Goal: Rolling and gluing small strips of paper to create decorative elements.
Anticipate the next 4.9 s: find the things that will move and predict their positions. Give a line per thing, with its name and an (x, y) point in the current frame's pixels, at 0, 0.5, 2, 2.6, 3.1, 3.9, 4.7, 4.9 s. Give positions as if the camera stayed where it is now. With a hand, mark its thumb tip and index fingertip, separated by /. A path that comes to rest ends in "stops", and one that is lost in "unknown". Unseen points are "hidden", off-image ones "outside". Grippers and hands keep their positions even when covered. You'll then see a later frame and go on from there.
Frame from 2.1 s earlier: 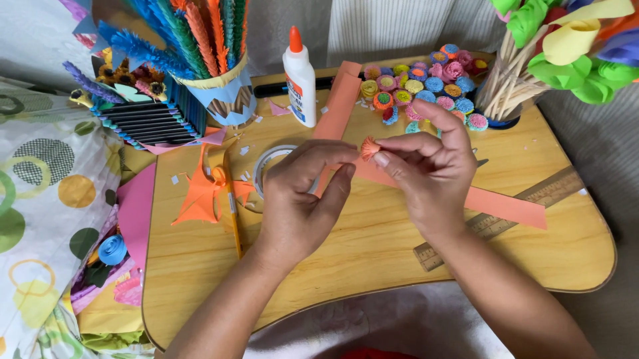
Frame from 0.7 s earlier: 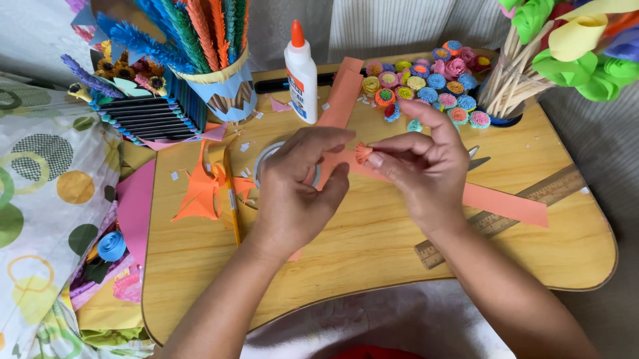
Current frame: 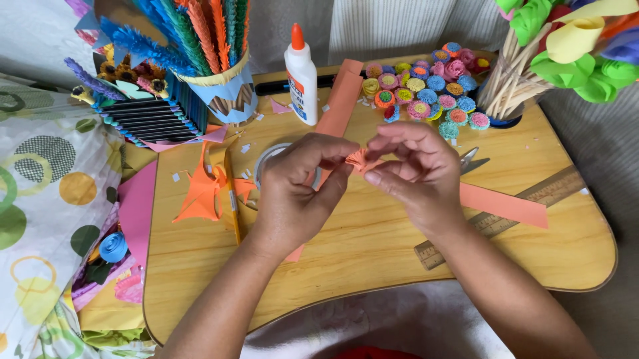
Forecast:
left hand: (346, 162)/(355, 151) (353, 166)/(361, 159) (350, 167)/(357, 169) (349, 170)/(355, 170) (347, 169)/(348, 172) (349, 165)/(352, 158) (364, 170)/(361, 167) (358, 182)/(364, 161)
right hand: (368, 176)/(381, 134) (367, 175)/(377, 136) (368, 174)/(384, 137) (367, 177)/(381, 136) (377, 171)/(391, 124) (374, 175)/(387, 128) (379, 176)/(376, 131) (379, 176)/(376, 132)

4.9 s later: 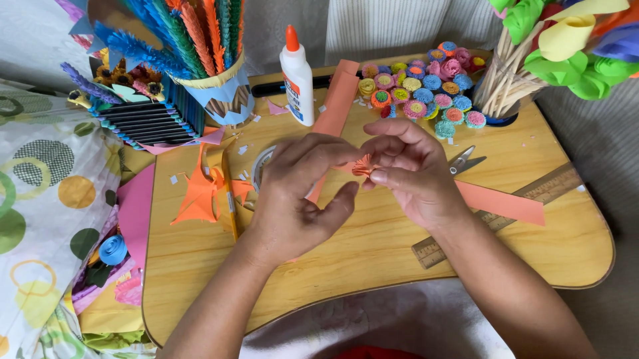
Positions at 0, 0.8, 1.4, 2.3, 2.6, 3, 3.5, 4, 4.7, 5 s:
left hand: (352, 183)/(357, 162) (351, 169)/(358, 176) (355, 175)/(355, 183) (361, 182)/(357, 175) (361, 178)/(356, 172) (355, 175)/(354, 166) (351, 171)/(351, 166) (353, 174)/(356, 163) stops
right hand: (373, 176)/(370, 132) (370, 179)/(370, 129) (371, 184)/(363, 126) (369, 187)/(363, 118) (367, 186)/(365, 116) (365, 184)/(370, 109) (361, 182)/(372, 109) (364, 169)/(377, 107) (362, 170)/(368, 149) (362, 167)/(365, 157)

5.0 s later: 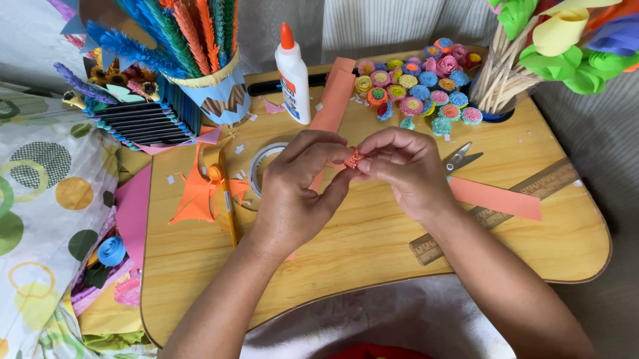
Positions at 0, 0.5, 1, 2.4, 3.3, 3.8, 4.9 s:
small orange fringed paper flower: (353, 159) (358, 148) (349, 151) (345, 147) (354, 152) (351, 150) (347, 150)
left hand: (352, 169)/(353, 157) (352, 165)/(355, 147) (343, 155)/(343, 152) (344, 155)/(339, 146) (348, 160)/(343, 152) (343, 160)/(339, 149) (333, 159)/(336, 160)
right hand: (359, 164)/(361, 153) (361, 155)/(365, 143) (352, 168)/(354, 151) (357, 154)/(366, 135) (354, 164)/(377, 114) (356, 167)/(367, 127) (350, 157)/(358, 115)

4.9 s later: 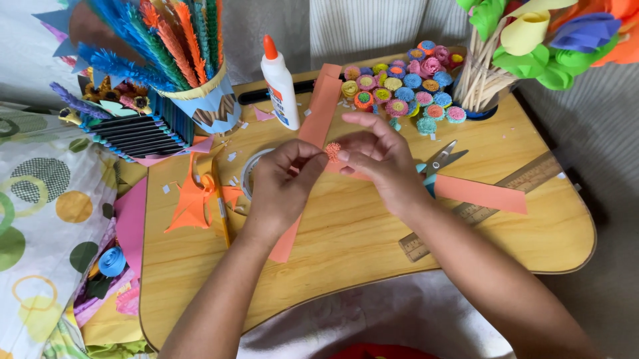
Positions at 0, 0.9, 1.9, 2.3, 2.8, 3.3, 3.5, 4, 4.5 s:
small orange fringed paper flower: (332, 151) (418, 139) stops
teal-handled scissors: (435, 166) (435, 166) (435, 166) (435, 166) (435, 166) (431, 173) (442, 171) (485, 160) (477, 160)
left hand: (322, 160)/(325, 161) (403, 138)/(403, 143) (304, 162)/(305, 156) (308, 165)/(307, 159) (341, 187)/(346, 165) (347, 193)/(350, 173) (337, 193)/(340, 168) (310, 187)/(296, 176) (299, 183)/(287, 198)
right hand: (338, 157)/(344, 117) (333, 254)/(319, 219) (335, 176)/(331, 172) (435, 134)/(422, 125) (449, 176)/(423, 157) (441, 176)/(422, 163) (453, 175)/(434, 159) (492, 165)/(479, 151) (461, 178)/(452, 165)

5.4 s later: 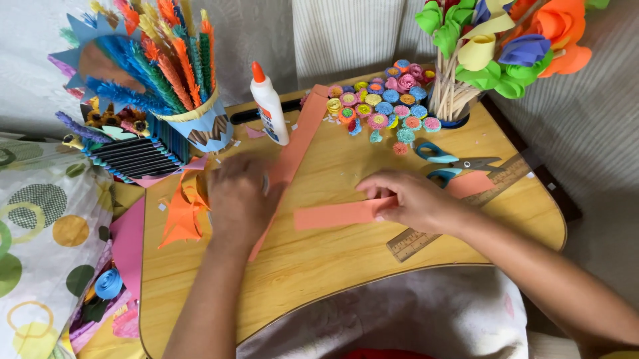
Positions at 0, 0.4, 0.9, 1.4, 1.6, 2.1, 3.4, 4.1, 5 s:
salmon paper strip: (389, 206) (374, 208) (375, 208) (360, 202) (366, 193) (360, 200) (370, 190) (397, 187) (385, 194)
left hand: (278, 187)/(267, 170) (336, 222)/(340, 197) (315, 217)/(320, 212) (292, 205)/(301, 203) (299, 192)/(298, 197) (295, 197)/(291, 199) (312, 200)/(320, 192) (311, 201)/(318, 188) (302, 192)/(306, 189)
right hand: (377, 216)/(362, 193) (354, 208)/(342, 207) (415, 190)/(407, 185) (442, 182)/(439, 169) (434, 198)/(432, 167) (406, 201)/(412, 204) (376, 190)/(369, 191) (340, 199)/(341, 190) (356, 193)/(352, 187)

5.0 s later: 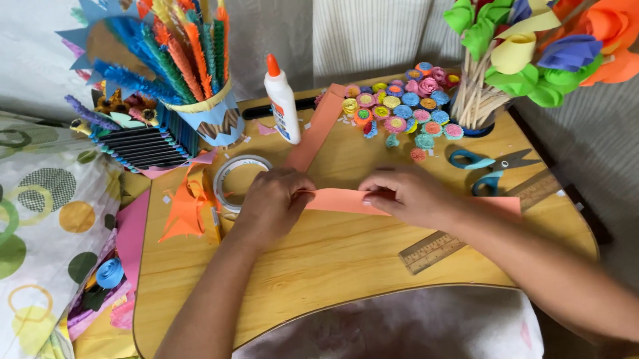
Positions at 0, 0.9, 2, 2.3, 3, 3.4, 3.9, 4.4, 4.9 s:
small mint paper flower: (392, 141) (391, 140) (383, 164) (380, 159) (382, 161) (397, 136) (375, 164) (377, 156) (396, 161)
right hand: (367, 200)/(363, 193) (405, 140)/(384, 135) (387, 171)/(370, 164) (390, 174)/(376, 156) (390, 167)/(382, 157) (398, 144)/(388, 121) (383, 167)/(373, 160) (393, 163)/(378, 164) (353, 198)/(349, 184)

